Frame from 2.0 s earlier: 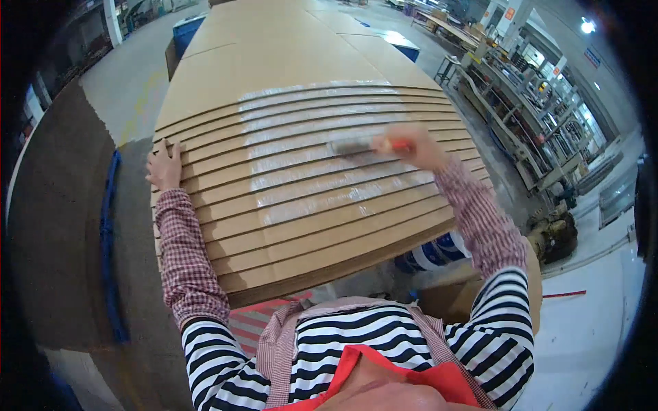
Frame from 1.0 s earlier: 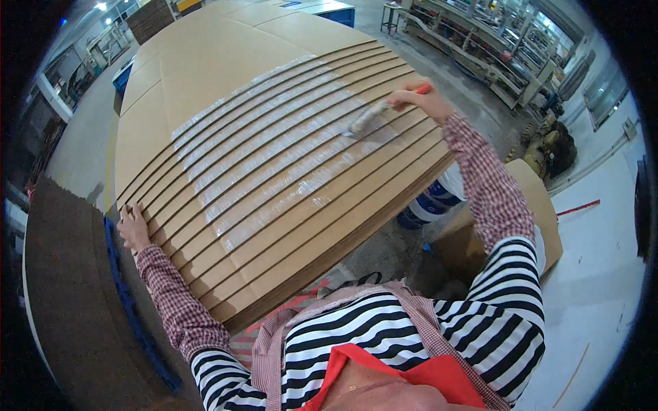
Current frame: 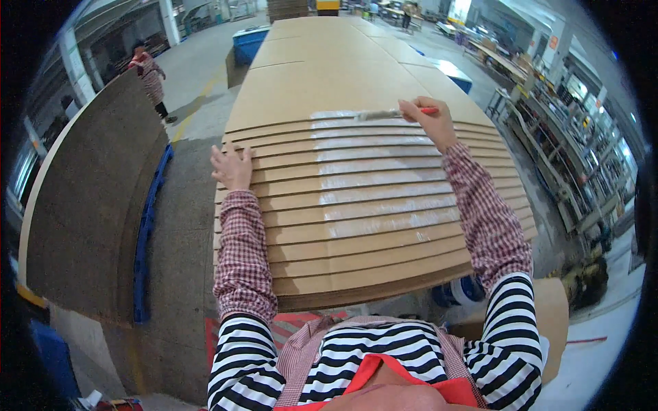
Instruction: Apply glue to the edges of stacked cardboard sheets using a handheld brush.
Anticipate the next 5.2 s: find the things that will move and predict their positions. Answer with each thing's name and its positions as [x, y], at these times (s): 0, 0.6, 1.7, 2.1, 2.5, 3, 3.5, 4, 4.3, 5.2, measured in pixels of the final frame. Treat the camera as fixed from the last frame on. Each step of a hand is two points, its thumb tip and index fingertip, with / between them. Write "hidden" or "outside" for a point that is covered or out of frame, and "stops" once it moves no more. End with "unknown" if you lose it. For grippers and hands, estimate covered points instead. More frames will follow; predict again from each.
glue brush with red and wooden handle: [395, 113] [400, 210] [530, 391] [517, 389] [530, 375] [529, 387] [531, 388] hidden hidden [539, 377]
left hand: [246, 149]/[229, 143] [261, 148]/[244, 141] [226, 185]/[210, 180] [255, 198]/[241, 186] [284, 238]/[274, 221] unknown
right hand: [403, 106]/[407, 119] [442, 188]/[446, 198] [519, 408]/[516, 410] [493, 408]/[494, 404] [506, 395]/[507, 391] [510, 406]/[511, 401] [509, 396]/[508, 394] [548, 311]/[548, 308] [551, 224]/[550, 220] [534, 215]/[532, 219]

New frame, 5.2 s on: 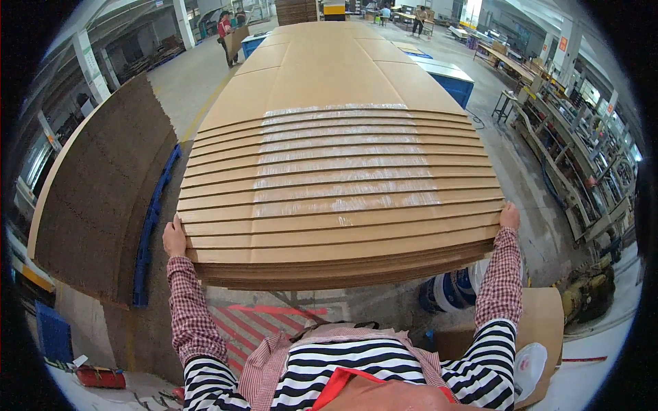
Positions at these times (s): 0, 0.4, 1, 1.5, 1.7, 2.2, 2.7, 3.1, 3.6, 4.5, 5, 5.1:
left hand: [175, 217]/[176, 227] [174, 217]/[176, 225] [177, 218]/[177, 226] [179, 218]/[177, 226] [180, 218]/[179, 227] [177, 216]/[178, 227] [186, 217]/[179, 212] [200, 228]/[188, 213] [192, 251]/[189, 229] [192, 251]/[190, 233] stops
right hand: [507, 201]/[506, 206] [506, 200]/[505, 203] [508, 200]/[508, 204] [508, 199]/[508, 203] [509, 200]/[509, 204] [507, 202]/[506, 207] [494, 253]/[496, 252] [420, 243]/[427, 241] [349, 253]/[355, 253] [291, 293]/[299, 293] [276, 309]/[282, 309] [276, 310]/[283, 310]

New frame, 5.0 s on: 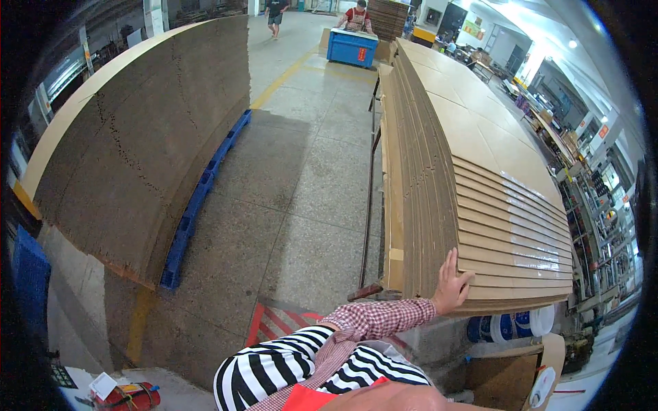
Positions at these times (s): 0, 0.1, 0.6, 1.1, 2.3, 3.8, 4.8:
left hand: [467, 285]/[472, 272] [466, 284]/[472, 272] [457, 279]/[463, 272] [448, 279]/[450, 271] [443, 254]/[422, 248] [446, 241]/[428, 247] [444, 248]/[425, 254]
right hand: [449, 332]/[447, 331] [447, 333]/[445, 333] [440, 359]/[436, 358] [444, 380]/[440, 379] [565, 274]/[562, 277] [565, 272]/[568, 271] [564, 273]/[561, 276]

